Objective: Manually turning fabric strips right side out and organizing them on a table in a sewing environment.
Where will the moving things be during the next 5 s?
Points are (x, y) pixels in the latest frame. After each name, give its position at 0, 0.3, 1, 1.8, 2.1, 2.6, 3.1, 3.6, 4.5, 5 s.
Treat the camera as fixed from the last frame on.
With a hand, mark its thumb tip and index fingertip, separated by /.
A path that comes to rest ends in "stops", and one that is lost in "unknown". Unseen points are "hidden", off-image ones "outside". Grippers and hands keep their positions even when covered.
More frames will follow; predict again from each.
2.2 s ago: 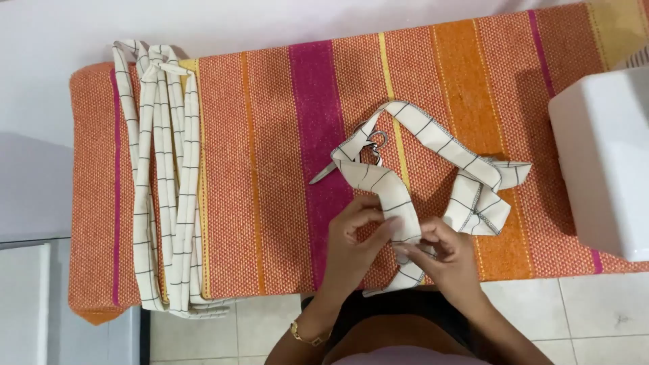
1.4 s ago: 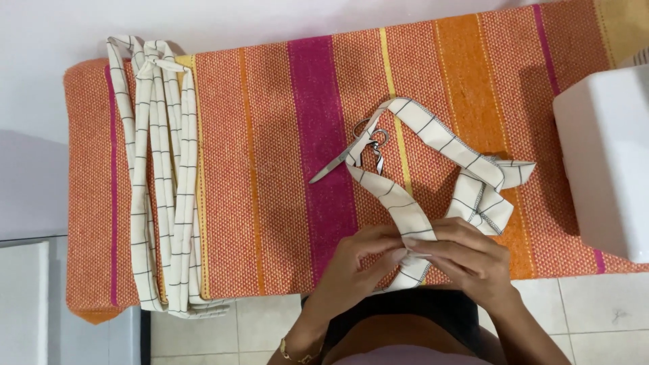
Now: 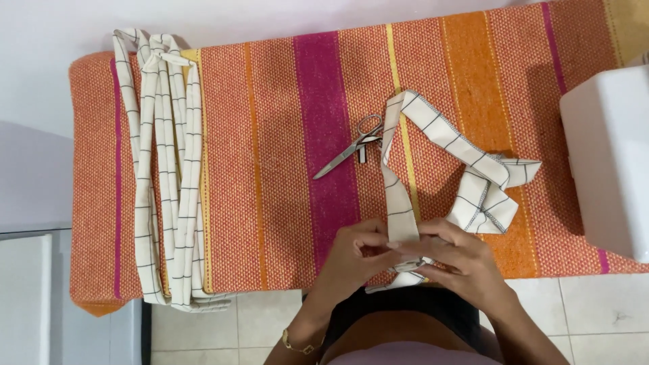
white checked fabric strip: (400, 208) (407, 202) (409, 198) (386, 200) (374, 195) (369, 191) (355, 184) (384, 191) (412, 191) (395, 201)
left hand: (407, 253)/(409, 252) (399, 238)/(408, 230) (397, 249)/(407, 254) (400, 216)/(395, 217) (385, 205)/(380, 203) (381, 208)/(379, 201) (365, 196)/(365, 191) (389, 211)/(392, 201) (388, 232)/(399, 224) (410, 241)/(414, 230)
right hand: (413, 269)/(406, 241) (409, 267)/(408, 252) (413, 264)/(413, 243) (409, 240)/(394, 256) (420, 248)/(411, 273) (405, 261)/(428, 194) (394, 238)/(392, 253) (421, 274)/(429, 204) (421, 239)/(415, 224) (417, 246)/(409, 232)

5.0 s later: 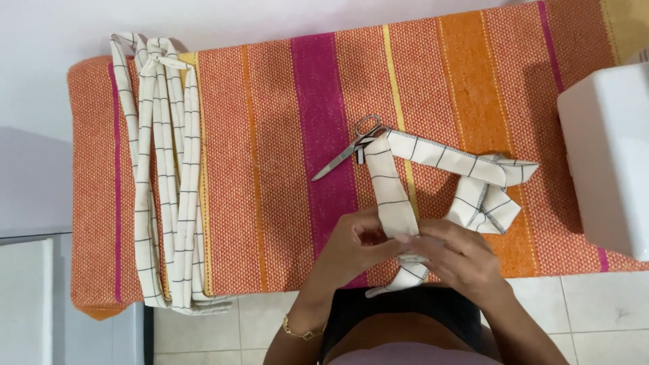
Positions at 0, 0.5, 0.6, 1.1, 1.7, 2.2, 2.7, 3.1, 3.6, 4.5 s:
white checked fabric strip: (393, 203) (392, 200) (392, 202) (402, 201) (400, 203) (401, 202) (395, 212) (366, 205) (394, 200) (389, 204)
left hand: (409, 243)/(413, 232) (403, 225)/(406, 216) (403, 234)/(408, 222) (392, 225)/(402, 225) (396, 233)/(410, 227) (410, 230)/(411, 223) (384, 205)/(390, 201) (323, 171)/(326, 154) (405, 232)/(405, 233) (405, 234)/(410, 222)
right hand: (416, 248)/(408, 234) (413, 256)/(402, 244) (411, 257)/(417, 237) (418, 245)/(411, 232) (411, 249)/(407, 219) (421, 245)/(438, 216) (405, 242)/(398, 270) (425, 283)/(421, 303) (407, 252)/(405, 231) (406, 254)/(410, 239)

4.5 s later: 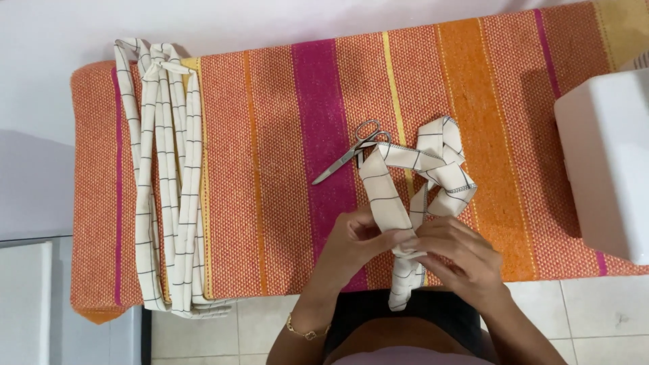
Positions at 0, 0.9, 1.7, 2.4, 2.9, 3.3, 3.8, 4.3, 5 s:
white checked fabric strip: (389, 208) (399, 209) (409, 204) (420, 210) (420, 214) (439, 220) (479, 134) (464, 180) (435, 176)
left hand: (405, 238)/(410, 226) (405, 244)/(409, 236) (412, 237)/(411, 234) (413, 230)/(417, 222) (418, 248)/(421, 243) (414, 246)/(456, 237) outside/(337, 14) (387, 75)/(394, 65) (420, 228)/(421, 218)
right hand: (406, 258)/(410, 242) (409, 256)/(402, 236) (422, 259)/(436, 226) (418, 261)/(413, 244) (424, 255)/(421, 234) (441, 271)/(441, 252) (575, 319)/(581, 317) (529, 260)/(546, 251) (427, 256)/(436, 229)

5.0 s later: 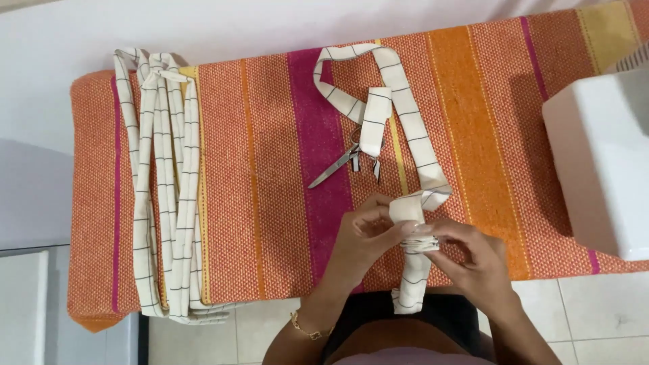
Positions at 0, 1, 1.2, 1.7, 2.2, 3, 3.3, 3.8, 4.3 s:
white checked fabric strip: (426, 177) (424, 184) (418, 172) (349, 177) (369, 172) (395, 194) (408, 195) (391, 188) (403, 188)
left hand: (412, 228)/(414, 219) (418, 236)/(419, 219) (401, 213)/(402, 197) (311, 161)/(312, 144) (385, 196)/(385, 187) (417, 238)/(416, 227) (414, 255)/(419, 218) (405, 228)/(408, 217) (409, 245)/(411, 230)
right hand: (421, 256)/(428, 229) (428, 253)/(445, 225) (409, 248)/(408, 265) (422, 270)/(418, 289) (442, 259)/(464, 199) (414, 241)/(409, 227) (426, 237)/(420, 232) (416, 252)/(421, 238) (415, 259)/(409, 240)

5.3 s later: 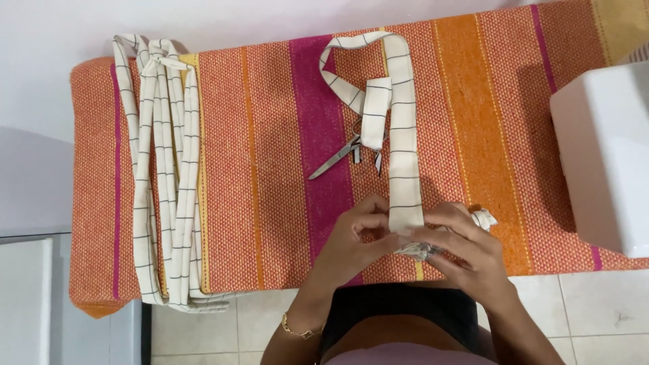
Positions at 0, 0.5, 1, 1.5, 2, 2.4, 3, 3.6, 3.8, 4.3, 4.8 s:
white checked fabric strip: (405, 182) (403, 182) (412, 181) (405, 183) (398, 182) (397, 184) (402, 183) (352, 171) (349, 156) (346, 139) (338, 144)
left hand: (406, 238)/(409, 231) (410, 225)/(405, 230) (401, 238)/(412, 225) (407, 231)/(410, 222) (404, 218)/(410, 213) (405, 233)/(413, 222) (407, 229)/(409, 218) (312, 154)/(309, 140) (289, 124)/(288, 109) (264, 80)/(264, 69) (257, 86)/(261, 79)
right hand: (417, 250)/(412, 230) (416, 251)/(425, 235) (421, 246)/(421, 230) (420, 244)/(424, 225) (419, 244)/(415, 232) (416, 247)/(406, 226) (421, 248)/(427, 232) (432, 248)/(425, 254) (441, 252)/(435, 230) (452, 250)/(447, 271) (461, 226)/(467, 205)

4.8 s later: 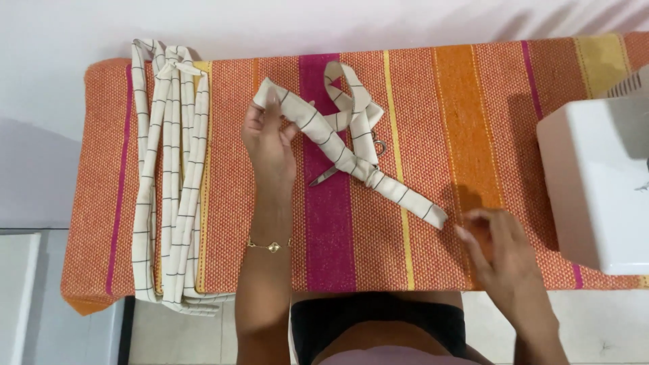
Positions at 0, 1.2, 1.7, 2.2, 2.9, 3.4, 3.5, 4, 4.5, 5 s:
white checked fabric strip: (343, 154) (388, 179) (395, 192) (394, 202) (391, 212) (394, 222) (393, 223) (388, 215) (386, 179) (390, 190)
left hand: (272, 94)/(275, 89) (386, 160)/(390, 137) (403, 211)/(401, 206) (404, 226)/(404, 228) (405, 237)/(409, 233) (397, 249)/(416, 240) (400, 253)/(421, 237) (356, 218)/(394, 198) (350, 122)/(342, 122) (401, 234)/(399, 233)
right hand: (453, 239)/(460, 220) (439, 243)/(472, 186) (394, 228)/(403, 209) (408, 238)/(411, 233) (403, 242)/(407, 228) (403, 257)/(403, 238) (410, 259)/(414, 237) (405, 268)/(400, 250) (411, 256)/(409, 238) (405, 255)/(410, 235)

